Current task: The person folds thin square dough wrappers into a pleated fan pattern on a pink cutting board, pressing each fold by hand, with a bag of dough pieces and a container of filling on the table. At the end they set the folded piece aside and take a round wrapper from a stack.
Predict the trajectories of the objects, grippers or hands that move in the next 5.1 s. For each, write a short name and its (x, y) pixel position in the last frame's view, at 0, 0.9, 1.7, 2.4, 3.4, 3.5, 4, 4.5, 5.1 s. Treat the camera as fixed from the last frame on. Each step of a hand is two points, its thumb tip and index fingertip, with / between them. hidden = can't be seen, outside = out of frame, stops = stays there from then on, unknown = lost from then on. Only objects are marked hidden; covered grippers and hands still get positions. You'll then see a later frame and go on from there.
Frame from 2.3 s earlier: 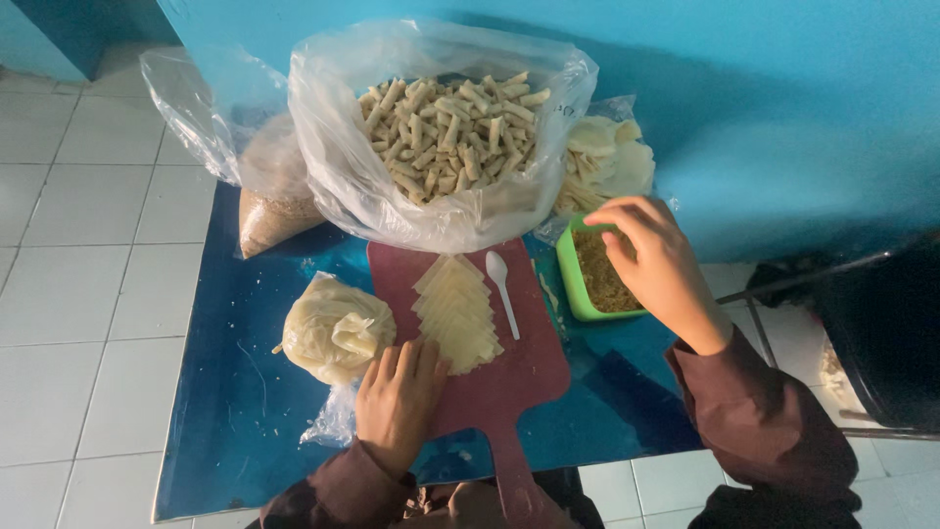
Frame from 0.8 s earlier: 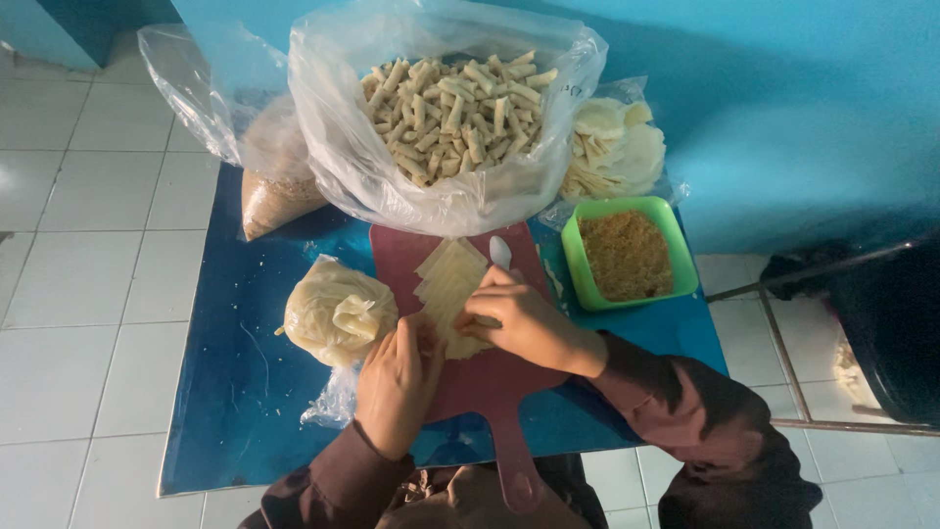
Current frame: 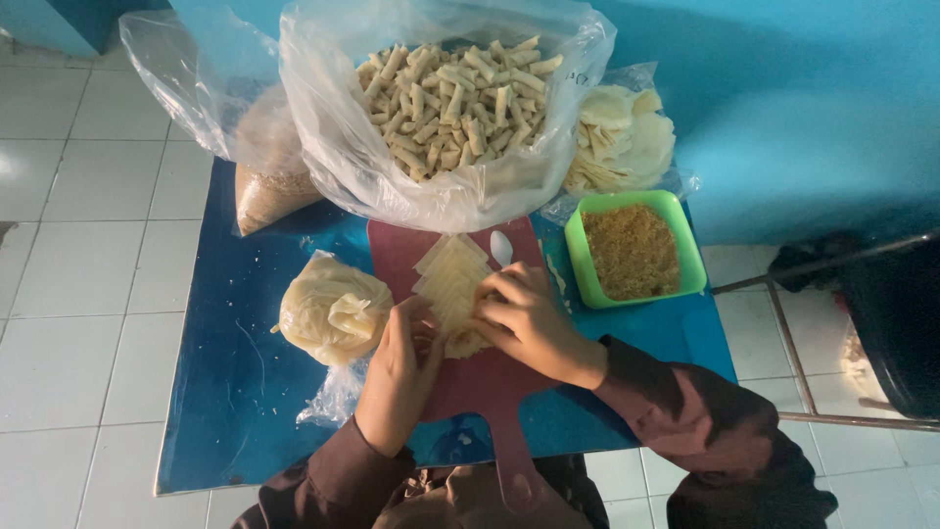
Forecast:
square dough wrapper: (460, 339) (463, 337) (466, 336) (460, 343) (458, 320) (456, 317) (461, 314) (455, 307) (486, 194)
left hand: (441, 338)/(424, 303) (449, 338)/(455, 311) (461, 347)/(462, 308) (450, 362)/(453, 342) (452, 329)/(448, 317) (455, 324)/(446, 314) (452, 327)/(448, 307) (439, 336)/(439, 300) (442, 334)/(438, 319)
right hand: (472, 333)/(478, 320) (483, 340)/(485, 322) (480, 335)/(477, 316) (473, 360)/(466, 334) (477, 330)/(470, 315) (473, 323)/(467, 308) (488, 327)/(476, 312) (472, 317)/(462, 302) (564, 159)/(564, 139)

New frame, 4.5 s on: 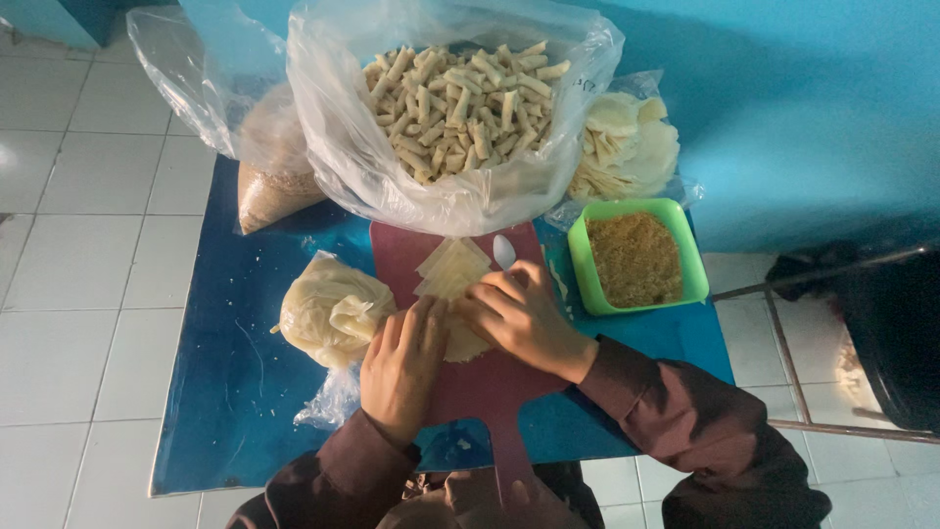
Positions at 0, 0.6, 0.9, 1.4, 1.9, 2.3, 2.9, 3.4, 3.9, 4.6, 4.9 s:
square dough wrapper: (455, 310) (489, 198) (489, 198) (506, 69) hidden hidden hidden hidden hidden hidden hidden
left hand: (438, 339)/(439, 303) (442, 337)/(438, 321) (443, 338)/(438, 318) (442, 344)/(424, 333) (440, 345)/(432, 331) (442, 340)/(431, 323) (442, 334)/(425, 310) (444, 334)/(433, 312) (460, 345)/(454, 327) (456, 362)/(449, 338) (446, 343)/(443, 333)
right hand: (471, 320)/(462, 305) (568, 165)/(569, 145) (515, 219)/(524, 206) (555, 122)/(567, 93) (595, 273)/(596, 259) (613, 247)/(613, 243) (459, 338)/(455, 325) (466, 336)/(475, 322) (499, 336)/(506, 325) (492, 353)/(461, 336) (478, 362)/(468, 337)

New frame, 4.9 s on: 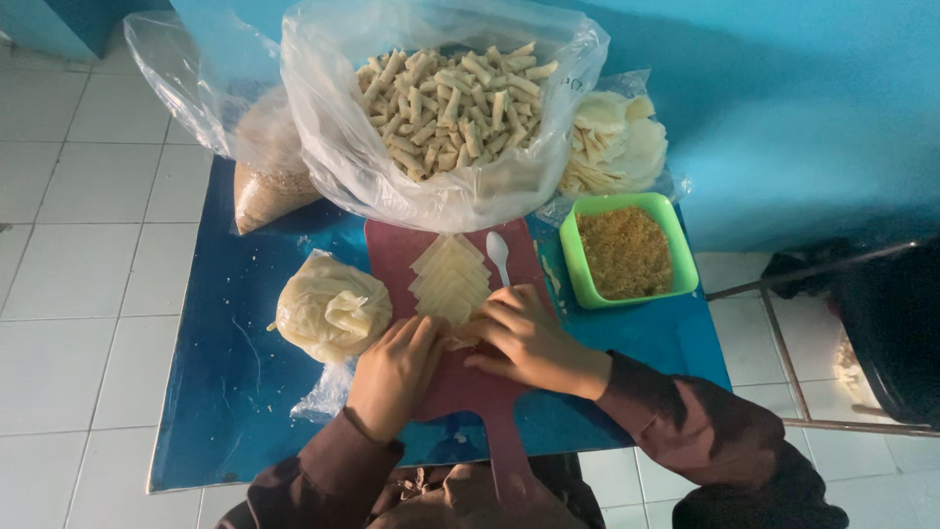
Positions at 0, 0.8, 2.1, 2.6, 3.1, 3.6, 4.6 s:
square dough wrapper: (458, 338) (460, 334) (455, 306) (454, 293) (468, 119) hidden hidden
left hand: (443, 343)/(439, 333) (449, 351)/(450, 329) (435, 339)/(445, 300) (431, 352)/(438, 312) (425, 344)/(428, 308) (429, 339)/(420, 326) (436, 322)/(425, 312)
right hand: (474, 360)/(465, 335) (475, 339)/(463, 321) (470, 309)/(469, 294) (460, 298)/(459, 283) (546, 173)/(546, 153) (592, 271)/(590, 260) (453, 322)/(451, 312)

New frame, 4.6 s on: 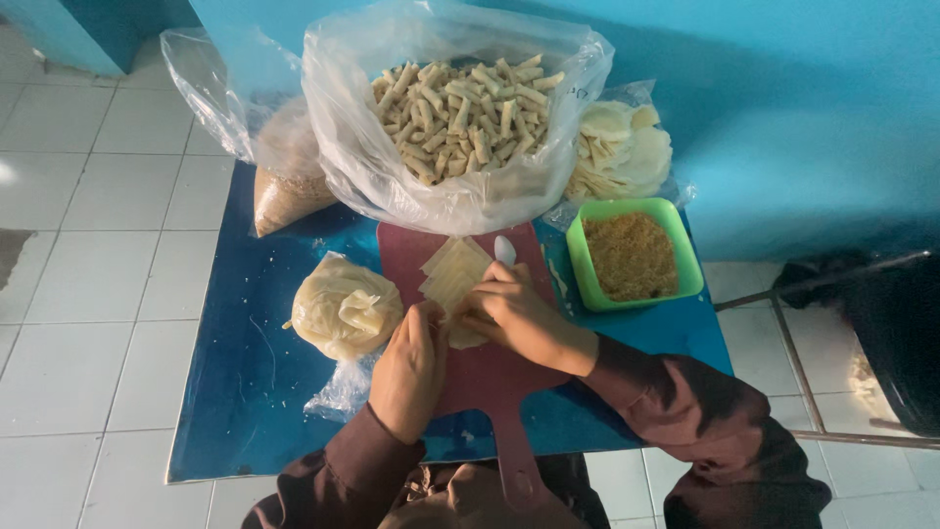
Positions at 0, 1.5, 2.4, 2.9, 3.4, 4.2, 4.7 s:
left hand: (445, 326)/(434, 316) (465, 343)/(459, 322) (453, 345)/(451, 329) (450, 338)/(451, 326) (449, 340)/(452, 324) (461, 344)/(447, 318) (455, 327)/(452, 311)
right hand: (461, 327)/(459, 316) (495, 329)/(501, 315) (474, 356)/(475, 326) (476, 335)/(473, 316) (475, 335)/(471, 323) (470, 327)/(473, 315) (482, 326)/(477, 313)

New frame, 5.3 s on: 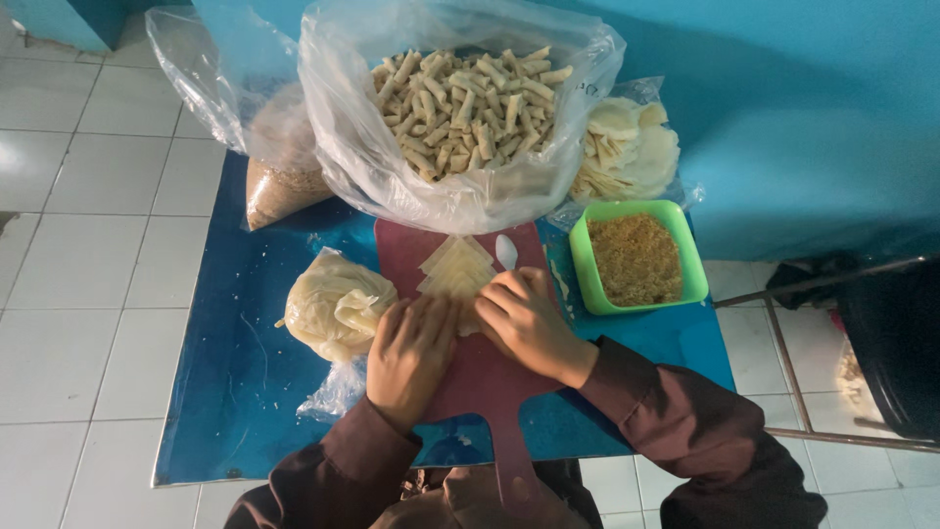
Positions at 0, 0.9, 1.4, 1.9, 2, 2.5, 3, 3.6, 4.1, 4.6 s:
square dough wrapper: (466, 312) (466, 297) (485, 266) (522, 47) (522, 47) hidden hidden hidden hidden hidden
left hand: (449, 337)/(454, 299) (443, 332)/(451, 287) (444, 338)/(453, 310) (433, 327)/(430, 296) (436, 327)/(428, 301) (442, 319)/(435, 298) (441, 310)/(432, 296) (449, 308)/(433, 297) (458, 320)/(458, 307) (458, 328)/(463, 308)
right hand: (480, 322)/(478, 306) (492, 311)/(475, 289) (493, 274)/(495, 260) (615, 232)/(610, 224) (616, 267)/(618, 262) (613, 269)/(612, 263) (490, 286)/(490, 278) (465, 310)/(461, 299) (500, 308)/(508, 294) (480, 313)/(481, 294)

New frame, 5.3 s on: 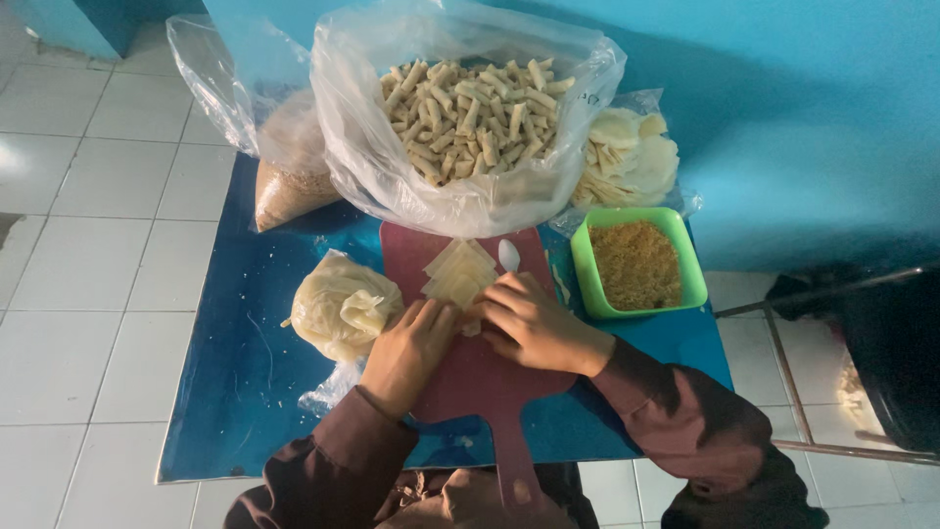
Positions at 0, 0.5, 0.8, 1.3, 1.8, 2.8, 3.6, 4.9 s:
square dough wrapper: (470, 317) (469, 307) (470, 306) (469, 305) (470, 308) (466, 296) (471, 303) (494, 76)
left hand: (449, 334)/(454, 316) (467, 319)/(457, 306) (457, 316)/(459, 304) (456, 321)/(458, 309) (457, 315)/(458, 299) (459, 302)/(456, 292) (455, 321)/(456, 298) (443, 320)/(444, 289)
right hand: (490, 340)/(477, 314) (478, 313)/(479, 299) (486, 315)/(480, 300) (484, 315)/(477, 299) (480, 310)/(479, 298) (480, 309)/(477, 294) (485, 312)/(483, 294) (568, 184)/(580, 170)

